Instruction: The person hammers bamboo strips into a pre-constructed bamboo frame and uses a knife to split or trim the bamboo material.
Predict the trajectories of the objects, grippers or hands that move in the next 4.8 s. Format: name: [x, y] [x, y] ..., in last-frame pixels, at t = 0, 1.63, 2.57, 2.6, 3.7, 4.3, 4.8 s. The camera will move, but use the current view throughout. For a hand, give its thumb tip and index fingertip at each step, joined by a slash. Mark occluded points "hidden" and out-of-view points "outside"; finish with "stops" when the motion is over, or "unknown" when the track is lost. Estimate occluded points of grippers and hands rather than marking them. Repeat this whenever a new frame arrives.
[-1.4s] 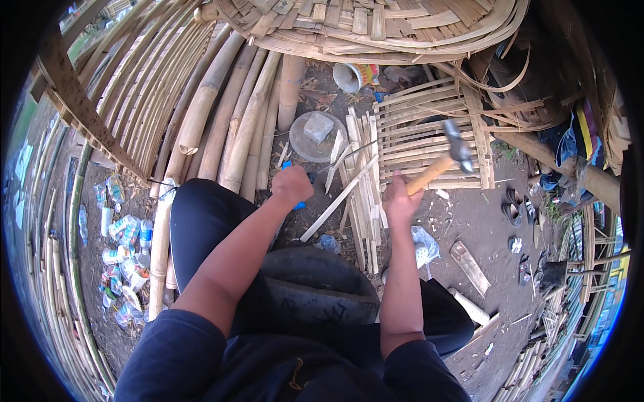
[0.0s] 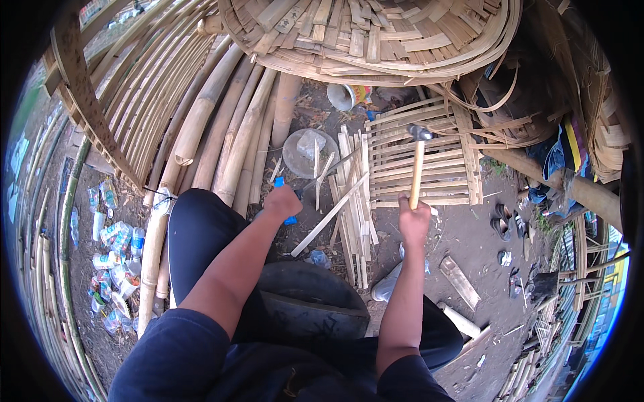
wooden-handled hammer: [418, 166] [374, 162] [426, 136] [440, 131] [361, 195] [404, 148] [337, 216]
black-handled knife: [320, 178] [324, 176] [331, 188] [331, 188] [320, 199] [318, 200] [316, 202]
split bamboo strip: [321, 174] [317, 172] [327, 179] [327, 179] [317, 180] [304, 185] [295, 186]
left hand: [292, 205]/[288, 203] [293, 207]/[288, 203] [300, 211]/[293, 206] [299, 211]/[293, 206] [298, 216]/[291, 208] [292, 218]/[286, 212] [292, 222]/[283, 216]
right hand: [404, 194]/[403, 212] [378, 188]/[378, 201] [414, 178]/[409, 191] [422, 174]/[417, 187] [357, 214]/[357, 220] [396, 178]/[394, 190] [339, 232]/[339, 242]

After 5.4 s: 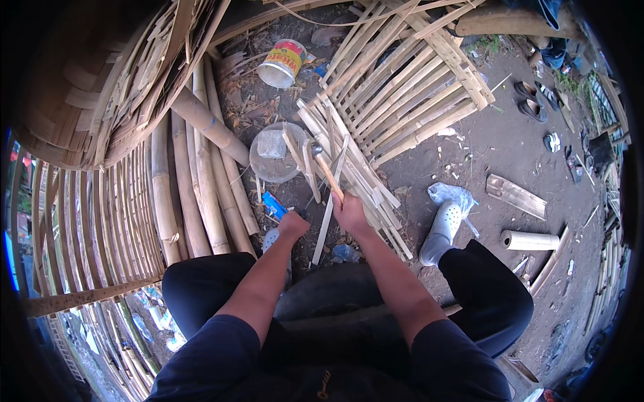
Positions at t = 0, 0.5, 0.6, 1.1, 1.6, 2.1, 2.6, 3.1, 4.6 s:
wooden-handled hammer: [327, 173] [319, 105] [322, 75] [321, 190] [300, 137] [312, 151] [334, 195] [332, 175] [333, 192]
black-handled knife: [312, 198] [310, 187] [311, 184] [306, 208] [301, 196] [307, 190] [311, 196] [304, 200] [301, 208]
split bamboo strip: [304, 166] [286, 172] [275, 172] [294, 202] [266, 190] [258, 192] [265, 214] [270, 196] [297, 158]
left hand: [304, 227]/[294, 221] [300, 223]/[290, 223] [300, 224]/[292, 223] [300, 232]/[291, 228] [290, 228]/[286, 234] [293, 229]/[292, 237] [300, 233]/[290, 230] [294, 239]/[286, 236] [297, 237]/[289, 233]
right hand: [333, 194]/[339, 201] [331, 141]/[340, 153] [332, 120]/[341, 130] [331, 211]/[340, 220] [314, 167]/[321, 169] [326, 176]/[337, 186] [339, 211]/[345, 219] [339, 194]/[346, 206] [345, 213]/[347, 229]

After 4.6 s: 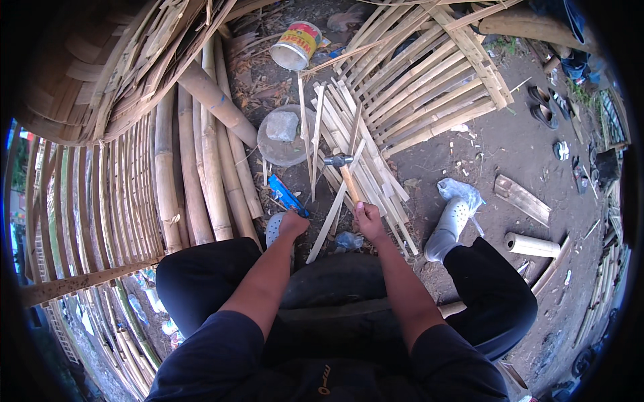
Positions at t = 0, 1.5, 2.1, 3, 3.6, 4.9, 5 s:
wooden-handled hammer: [347, 179] [321, 132] [324, 181] [541, 189] [581, 241] [523, 90] [519, 90]
black-handled knife: [311, 193] [309, 190] [306, 193] [416, 169] [462, 186] [360, 217] [359, 217]
split bamboo strip: [311, 141] [281, 163] [267, 170] [423, 33] [493, 47] [458, 140] [454, 136]
left hand: [304, 223]/[296, 217] [305, 228]/[288, 214] [302, 229]/[282, 208] [372, 204]/[375, 193] [421, 208]/[420, 202] [338, 242]/[313, 241] [336, 245]/[313, 244]
right hand: [357, 202]/[357, 219] [334, 159]/[342, 173] [331, 197]/[341, 210] [548, 217]/[551, 234] [568, 271]/[551, 294] [481, 112]/[485, 104] [477, 113]/[480, 99]

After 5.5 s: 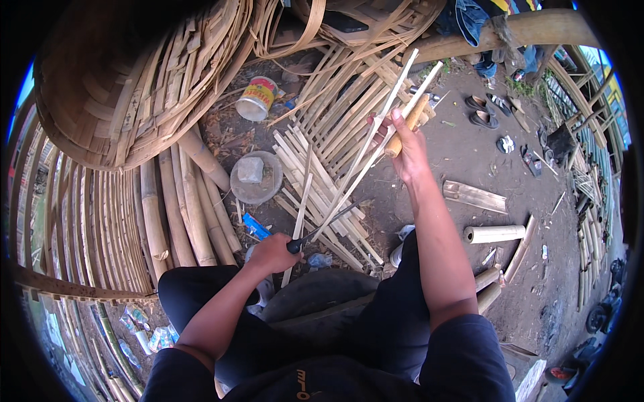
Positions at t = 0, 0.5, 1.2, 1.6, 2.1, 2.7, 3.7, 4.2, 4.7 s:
wooden-handled hammer: [414, 117] [442, 116] [413, 118] [382, 120] [404, 125] [345, 130] [412, 100] [458, 109] [483, 126]
black-handled knife: [319, 230] [312, 235] [312, 234] [312, 236] [321, 260] [316, 263] [292, 230] [285, 218] [286, 220]
split bamboo strip: [369, 157] [376, 168] [362, 175] [348, 178] [360, 198] [329, 217] [358, 184] [375, 169] [387, 174]
left hand: [301, 256]/[289, 253] [292, 257]/[284, 251] [285, 256]/[276, 253] [283, 256]/[276, 258] [287, 279]/[280, 279] [291, 283]/[284, 280] [283, 253]/[264, 257] [282, 242]/[260, 240] [258, 241]/[259, 233]
right hand: [393, 113]/[387, 113] [412, 114]/[416, 108] [374, 144]/[379, 133] [342, 155]/[353, 140] [369, 150]/[374, 139] [320, 189]/[327, 179] [372, 156]/[383, 149] [442, 125]/[444, 124] [482, 127]/[482, 134]

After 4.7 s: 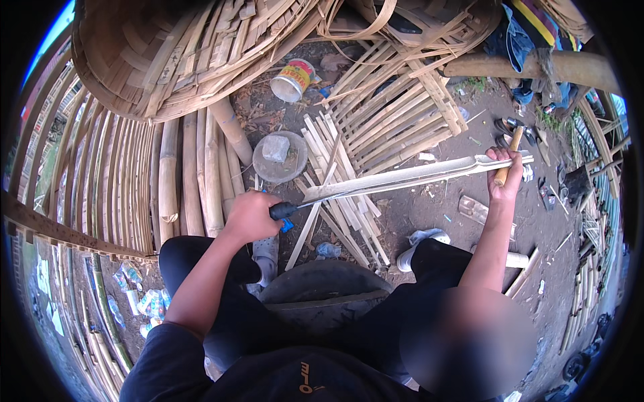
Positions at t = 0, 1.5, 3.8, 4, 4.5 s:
wooden-handled hammer: [512, 148] [414, 131] [367, 240] [366, 235] [362, 252]
black-handled knife: [310, 202] [332, 235] [318, 247] [317, 262] [312, 262]
split bamboo strip: [418, 175] [375, 189] [356, 194] [357, 204] [340, 201]
thin bamboo slat: hidden hidden hidden [354, 140] [325, 145]
left hand: [277, 218]/[280, 210] [318, 249]/[296, 252] [286, 269]/[273, 270] [279, 276]/[272, 277] [283, 278]/[272, 282]
right hand: [511, 149]/[510, 156] [380, 163]/[391, 149] [381, 251]/[390, 255] [376, 250]/[384, 258] [373, 266]/[382, 276]

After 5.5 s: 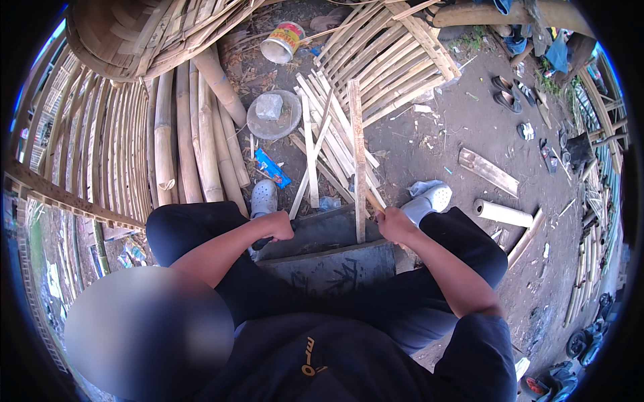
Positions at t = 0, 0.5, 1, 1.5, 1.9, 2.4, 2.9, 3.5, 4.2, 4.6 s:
wooden-handled hammer: [373, 201] [362, 198] [371, 198] [369, 213] [368, 202] [365, 185] [382, 110] [349, 108] [361, 132] [378, 136]
black-handled knife: [314, 218] [314, 210] [316, 210] [319, 215] [320, 200] [322, 187] [317, 85] [299, 160] [339, 145] [353, 142]
split bamboo strip: [358, 161] [358, 161] [358, 161] [358, 161] [340, 175] [336, 153] [334, 130] hidden hidden hidden
left hand: [286, 237]/[277, 241] [292, 233]/[283, 236] [299, 234]/[290, 234] [303, 238]/[294, 237] [309, 224]/[301, 225] [316, 211]/[307, 211] [321, 117]/[311, 119] [307, 142]/[301, 142] [343, 172]/[331, 170] [308, 140]/[304, 145]
right hand: [378, 209]/[386, 223] [369, 210]/[376, 225] [379, 210]/[385, 224] [377, 224]/[384, 234] [380, 213]/[383, 221] [376, 199]/[379, 207] [383, 120]/[384, 129] [350, 117]/[351, 127] [332, 143]/[335, 146] [357, 125]/[357, 127]

